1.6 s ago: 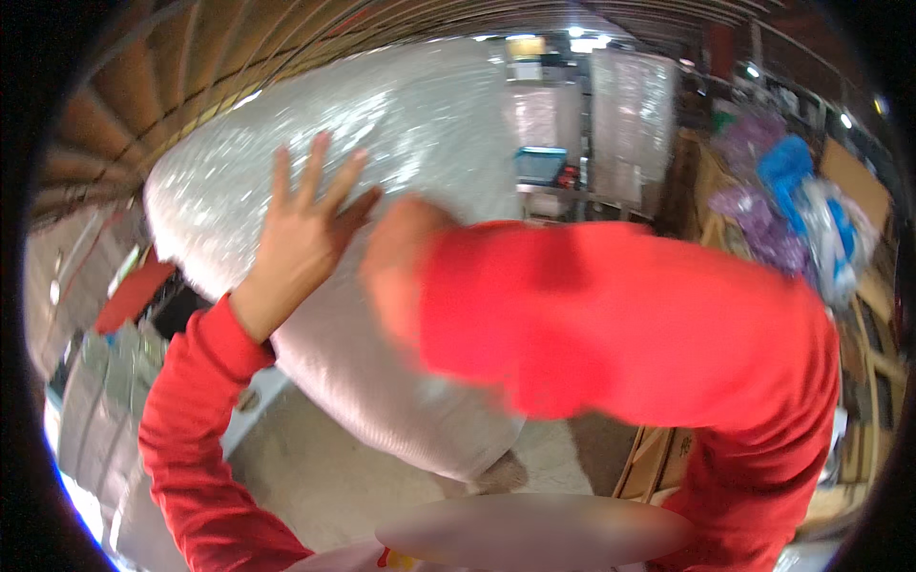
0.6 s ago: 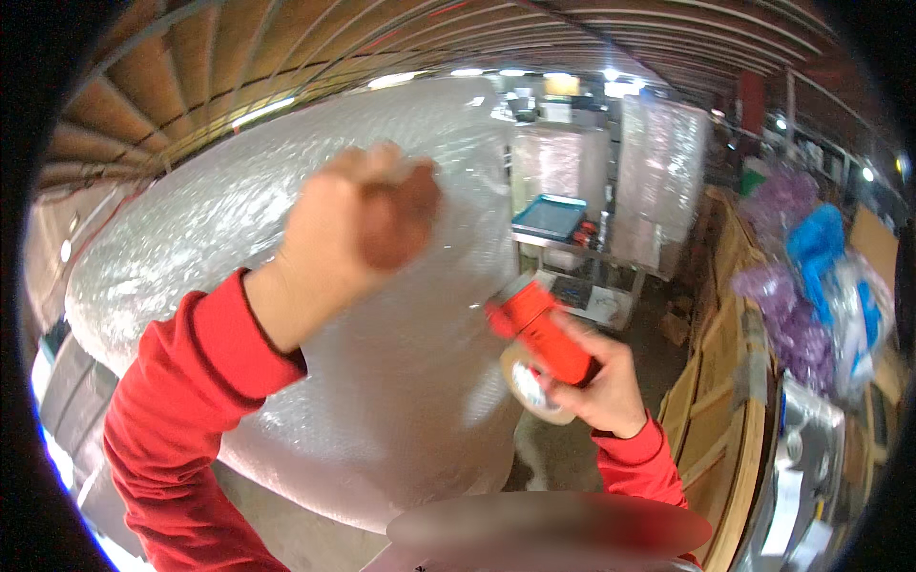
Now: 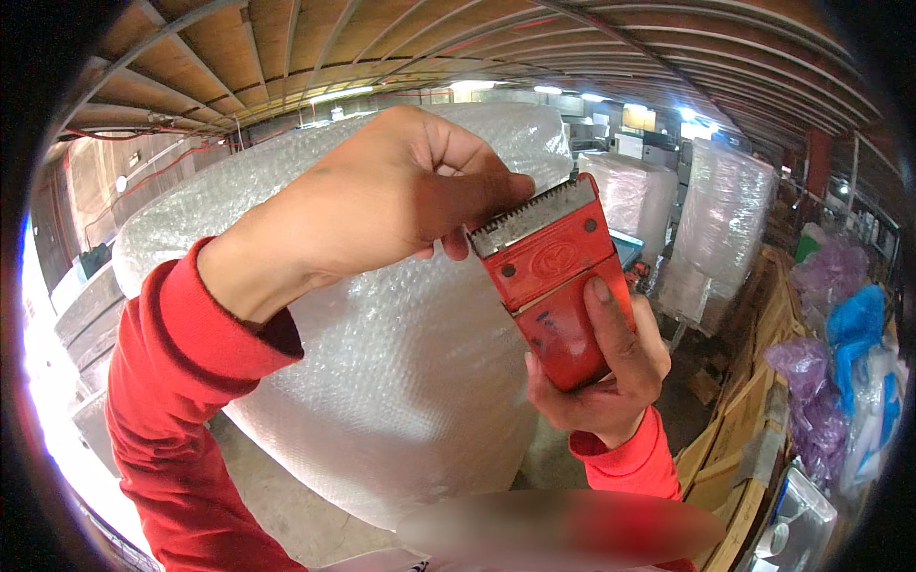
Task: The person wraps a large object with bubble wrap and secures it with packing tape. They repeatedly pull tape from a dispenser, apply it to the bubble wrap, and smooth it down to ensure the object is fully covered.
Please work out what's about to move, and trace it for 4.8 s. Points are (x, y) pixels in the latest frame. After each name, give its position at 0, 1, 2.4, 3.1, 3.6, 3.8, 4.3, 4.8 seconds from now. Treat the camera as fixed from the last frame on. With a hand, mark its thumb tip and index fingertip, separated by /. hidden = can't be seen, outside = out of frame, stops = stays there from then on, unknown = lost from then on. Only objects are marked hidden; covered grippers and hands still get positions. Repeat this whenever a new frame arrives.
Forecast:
red tape dispenser with tape roll: (555, 283) (510, 222) (611, 310) (584, 245) (587, 381) (585, 412) hidden hidden
left hand: (528, 178)/(482, 231) (408, 118)/(403, 86) (595, 253)/(589, 274) (518, 188)/(544, 167) (510, 242)/(510, 209) (528, 389)/(522, 375) (555, 455)/(545, 459) (565, 371)/(560, 375)
right hand: (547, 358)/(594, 268) (523, 242)/(514, 180) (602, 359)/(630, 304) (589, 258)/(574, 222) (580, 354)/(568, 350) (579, 421)/(566, 418) (641, 486)/(641, 487) (633, 391)/(633, 392)

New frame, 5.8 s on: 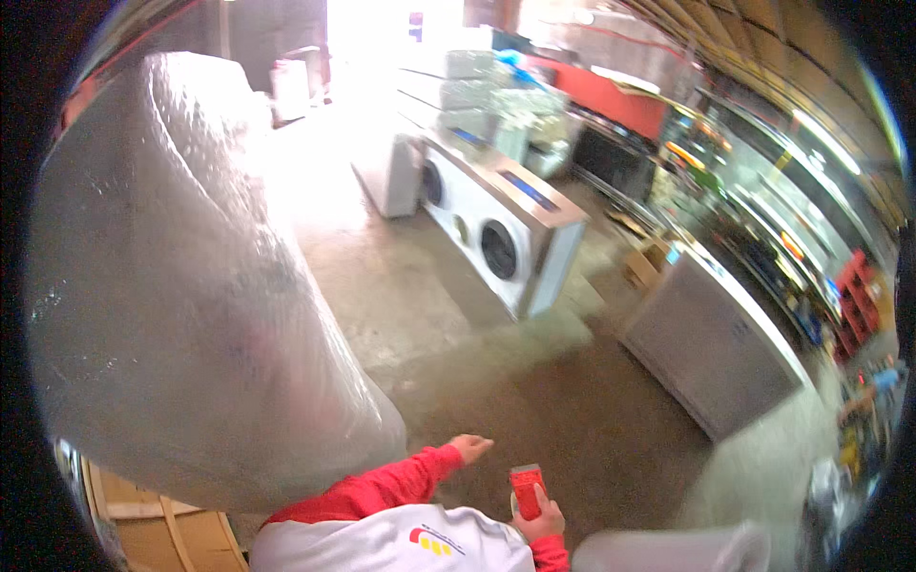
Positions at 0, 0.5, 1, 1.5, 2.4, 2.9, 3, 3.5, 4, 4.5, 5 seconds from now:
red tape dispenser with tape roll: (527, 492) (509, 364) (433, 323) (332, 197) (298, 181) (280, 163) (319, 191) (326, 156) (325, 162) (255, 118) (275, 150)
left hand: (488, 445)/(483, 444) (473, 361)/(481, 373) (397, 332)/(400, 331) (253, 144)/(244, 152) (153, 188)/(143, 152) (164, 203)/(174, 168) (199, 194)/(192, 185) (282, 147)/(291, 174) (282, 146)/(283, 155) (165, 79)/(161, 65) (150, 94)/(129, 99)
right hand: (515, 516)/(538, 488) (527, 375)/(513, 341) (460, 324)/(432, 307) (356, 224)/(331, 179) (299, 169)/(265, 166) (270, 184)/(250, 193) (303, 215)/(285, 224) (358, 178)/(340, 134) (348, 184)/(339, 136) (264, 134)/(249, 107) (288, 153)/(265, 152)

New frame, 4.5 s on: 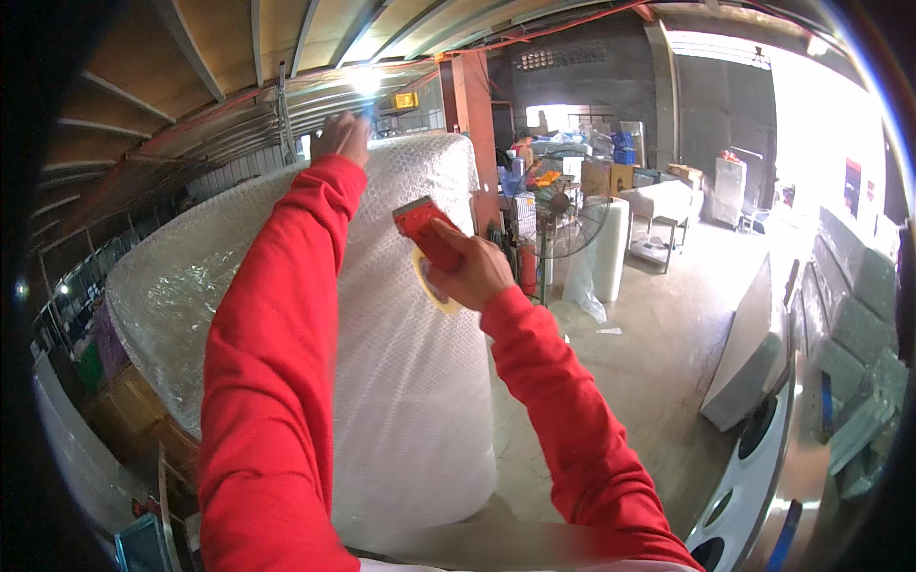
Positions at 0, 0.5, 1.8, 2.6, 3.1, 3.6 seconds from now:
red tape dispenser with tape roll: (432, 243) (461, 297) outside outside outside (179, 551)
left hand: (362, 135)/(364, 116) (365, 139)/(348, 134) outside outside outside (165, 537)/(169, 537)
right hand: (431, 273)/(436, 221) (464, 316)/(456, 289) outside outside outside (211, 542)/(210, 532)

